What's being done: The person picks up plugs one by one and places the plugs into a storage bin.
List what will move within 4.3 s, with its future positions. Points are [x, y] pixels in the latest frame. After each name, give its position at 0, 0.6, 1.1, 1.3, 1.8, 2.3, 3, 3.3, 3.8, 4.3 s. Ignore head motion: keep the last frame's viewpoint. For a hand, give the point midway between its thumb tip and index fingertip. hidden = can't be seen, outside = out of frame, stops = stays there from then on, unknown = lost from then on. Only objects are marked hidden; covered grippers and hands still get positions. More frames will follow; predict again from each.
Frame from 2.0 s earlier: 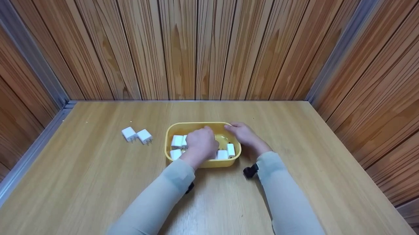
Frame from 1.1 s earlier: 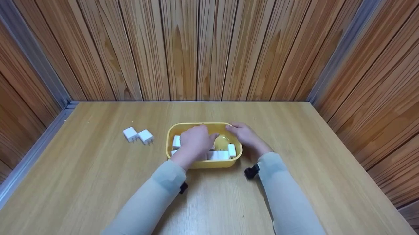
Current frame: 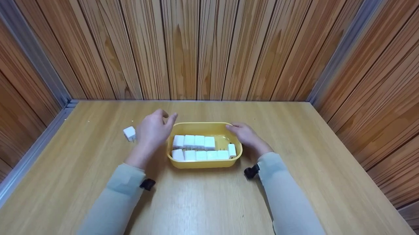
white plug adapter: [146, 136] [146, 136] [146, 136] [146, 136] [147, 135] [148, 135] [149, 134] [149, 132] [152, 124] [163, 121]
left hand: [175, 116] [147, 116] [141, 117] [147, 121] [153, 133] [153, 135] [155, 135] [155, 134] [158, 125] [168, 120]

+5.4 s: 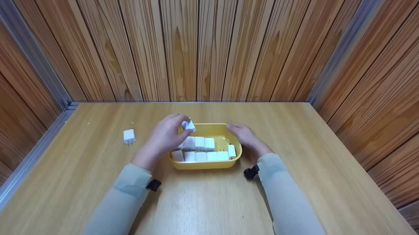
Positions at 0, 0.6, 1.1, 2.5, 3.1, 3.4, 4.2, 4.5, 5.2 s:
white plug adapter: [189, 126] [198, 130] [206, 132] [220, 140] [220, 140] stops
left hand: [195, 128] [205, 132] [211, 134] [225, 141] [225, 143] [226, 144] [225, 147] [222, 147] [210, 131]

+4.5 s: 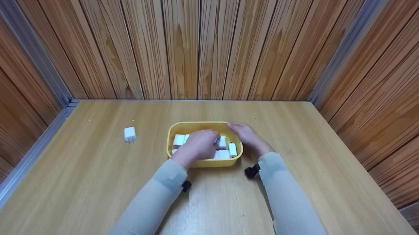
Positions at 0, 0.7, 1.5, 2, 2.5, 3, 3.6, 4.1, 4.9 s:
left hand: [223, 146] [211, 130] [184, 120] [167, 117] [152, 120] [147, 126] [143, 133] stops

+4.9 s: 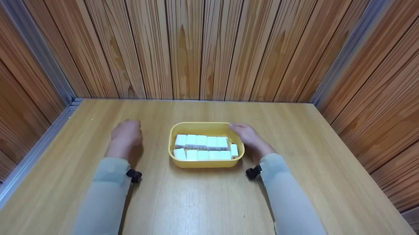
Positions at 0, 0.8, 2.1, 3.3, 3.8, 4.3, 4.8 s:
white plug adapter: hidden [148, 120] [163, 115] [184, 119] [194, 122] [207, 124] [216, 128]
left hand: [142, 131] [152, 118] [168, 112] [190, 118] [199, 121] [212, 124] [221, 128]

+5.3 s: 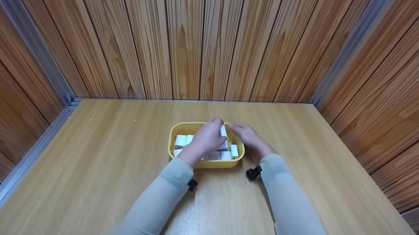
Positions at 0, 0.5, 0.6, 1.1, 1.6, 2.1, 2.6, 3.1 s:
white plug adapter: [223, 131] [227, 132] [227, 132] [229, 133] [231, 134] [232, 136] stops
left hand: [228, 131] [231, 132] [232, 132] [233, 133] [234, 135] [235, 135] [235, 136] [232, 136]

